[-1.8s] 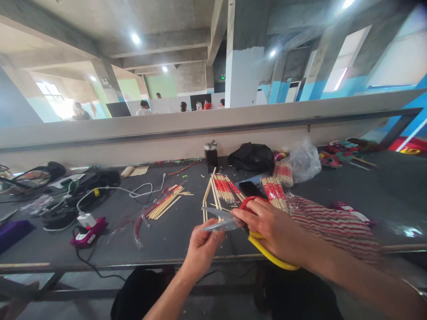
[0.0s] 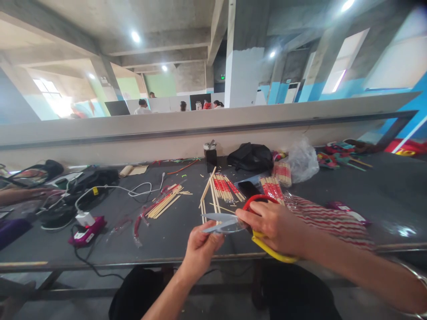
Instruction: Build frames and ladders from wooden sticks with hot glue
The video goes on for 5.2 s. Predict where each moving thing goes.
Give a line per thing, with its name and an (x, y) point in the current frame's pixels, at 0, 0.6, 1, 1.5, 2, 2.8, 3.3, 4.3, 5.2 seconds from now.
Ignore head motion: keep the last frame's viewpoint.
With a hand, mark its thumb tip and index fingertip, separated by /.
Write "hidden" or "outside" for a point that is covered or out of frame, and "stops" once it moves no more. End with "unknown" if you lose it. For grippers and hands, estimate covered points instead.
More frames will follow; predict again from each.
scissors with red and yellow handles: (247, 227) (245, 225) (246, 223) (260, 196) (245, 206) (246, 230) (263, 215) (244, 218) (242, 219)
rectangular wooden stick frame: (210, 199) (215, 200) (211, 198) (217, 198) (223, 207) (222, 222) (228, 228) (213, 200) (211, 200)
left hand: (221, 230)/(221, 245) (227, 230)/(227, 242) (221, 225)/(225, 240) (219, 223)/(230, 230) (228, 237)/(236, 243) (210, 199)/(215, 206) (198, 214)/(210, 226) (221, 215)/(223, 224) (220, 219)/(223, 225)
right hand: (251, 230)/(236, 215) (250, 226)/(231, 214) (251, 226)/(236, 212) (245, 201)/(242, 191) (229, 215)/(230, 200) (233, 241)/(227, 218) (255, 237)/(238, 211) (243, 220)/(230, 208) (246, 220)/(225, 204)

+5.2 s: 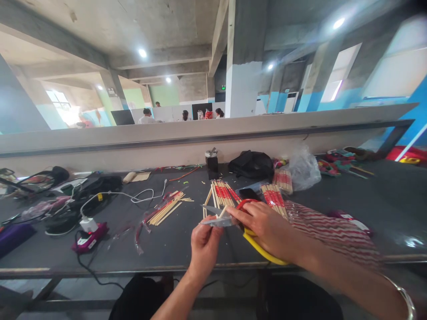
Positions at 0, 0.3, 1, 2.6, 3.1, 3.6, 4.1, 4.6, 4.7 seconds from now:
scissors with red and yellow handles: (243, 226) (243, 227) (239, 224) (237, 238) (240, 216) (246, 212) (249, 203) (247, 227) (246, 228)
rectangular wooden stick frame: (212, 206) (213, 207) (213, 204) (215, 231) (222, 246) (230, 243) (227, 237) (209, 198) (210, 198)
left hand: (221, 225)/(224, 232) (221, 226)/(225, 232) (223, 224)/(225, 231) (206, 205)/(209, 200) (224, 221)/(229, 216) (219, 221)/(220, 207) (224, 223)/(227, 231) (215, 217)/(217, 216) (217, 220)/(219, 219)
right hand: (247, 227)/(226, 210) (245, 227)/(225, 210) (244, 225)/(231, 216) (221, 236)/(221, 215) (223, 222)/(226, 206) (233, 227)/(229, 203) (239, 209)/(233, 198) (243, 231)/(235, 217) (242, 230)/(233, 216)

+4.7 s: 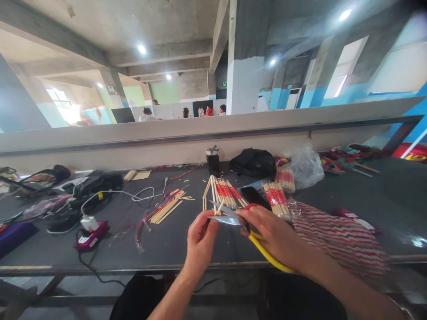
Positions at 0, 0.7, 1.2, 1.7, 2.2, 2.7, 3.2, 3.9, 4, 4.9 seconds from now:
scissors with red and yellow handles: (248, 228) (240, 225) (241, 224) (238, 220) (229, 220) (230, 220) (229, 218) (251, 201) (249, 207) (238, 225)
rectangular wooden stick frame: (211, 197) (210, 199) (210, 199) (209, 196) (200, 199) (203, 200) (201, 196) (220, 218) (215, 213) (213, 198)
left hand: (219, 220)/(220, 218) (219, 221)/(222, 225) (219, 221)/(222, 226) (216, 217)/(220, 221) (212, 218)/(215, 225) (212, 216)/(216, 221) (213, 213)/(216, 219) (203, 212)/(211, 217) (204, 213)/(211, 217) (212, 229)/(216, 224)
right hand: (244, 230)/(234, 216) (237, 227)/(226, 208) (244, 225)/(229, 214) (239, 223)/(227, 210) (230, 222)/(217, 210) (230, 220)/(218, 208) (231, 219)/(219, 210) (239, 201)/(238, 193) (240, 207)/(237, 197) (243, 226)/(225, 214)

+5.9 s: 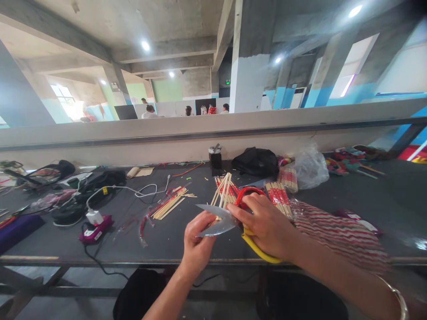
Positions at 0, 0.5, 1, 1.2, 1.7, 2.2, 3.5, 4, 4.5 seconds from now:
scissors with red and yellow handles: (242, 222) (242, 223) (241, 224) (242, 224) (245, 224) (255, 201) (262, 205) (240, 224) (231, 224)
rectangular wooden stick frame: (222, 196) (223, 196) (221, 197) (221, 197) (222, 193) (227, 209) (232, 224) (205, 199) (197, 201)
left hand: (220, 226)/(225, 225) (219, 227)/(225, 225) (220, 227)/(225, 227) (217, 227)/(221, 228) (218, 227)/(221, 230) (230, 242)/(236, 239) (215, 208)/(223, 217) (215, 221)/(219, 225) (209, 225)/(215, 232)
right hand: (246, 222)/(226, 207) (244, 223)/(226, 207) (245, 223)/(228, 209) (247, 223)/(229, 211) (246, 219)/(232, 208) (238, 204)/(241, 193) (251, 205)/(246, 196) (243, 226)/(228, 215) (236, 225)/(218, 212)

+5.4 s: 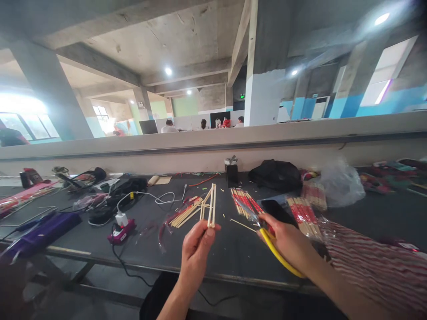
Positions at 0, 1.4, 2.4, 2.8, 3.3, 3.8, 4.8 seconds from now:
scissors with red and yellow handles: (263, 231) (272, 245) (279, 249) stops
rectangular wooden stick frame: (209, 206) (207, 228) (222, 244) (222, 248) (222, 245) (224, 226) (228, 250)
left hand: (211, 229)/(217, 230) (192, 225)/(205, 233) (186, 230)/(195, 246) (198, 225)/(203, 233) (207, 234)/(206, 233) (204, 226)/(205, 221) (199, 231)/(202, 233)
right hand: (264, 231)/(257, 221) (278, 253)/(268, 237) (242, 225)/(236, 228) (233, 229)/(232, 232) (234, 229)/(233, 229) (242, 231)/(239, 229) (246, 236)/(240, 233)

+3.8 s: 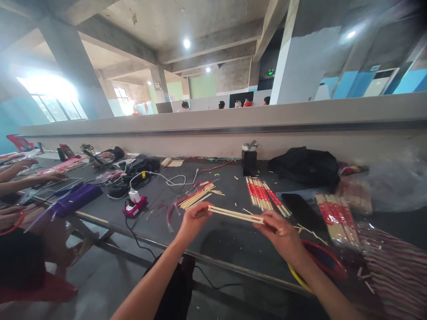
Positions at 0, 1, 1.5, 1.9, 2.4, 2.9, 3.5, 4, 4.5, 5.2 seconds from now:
rectangular wooden stick frame: (235, 216) (237, 240) (236, 237) stops
left hand: (213, 213)/(214, 208) (207, 217)/(210, 219) (202, 213)/(205, 216) (206, 215)/(207, 217) (207, 215)/(209, 218) (215, 220)/(212, 228) (214, 219)/(210, 227) (190, 202)/(190, 203) (190, 208)/(192, 207) (189, 207)/(191, 206)
right hand: (255, 224)/(252, 221) (260, 230)/(252, 225) (228, 228)/(226, 225) (223, 222)/(223, 226) (254, 233)/(255, 237) (261, 238)/(268, 251) (259, 239)/(265, 252) (264, 233)/(266, 240) (265, 232)/(265, 237) (261, 228)/(260, 232)

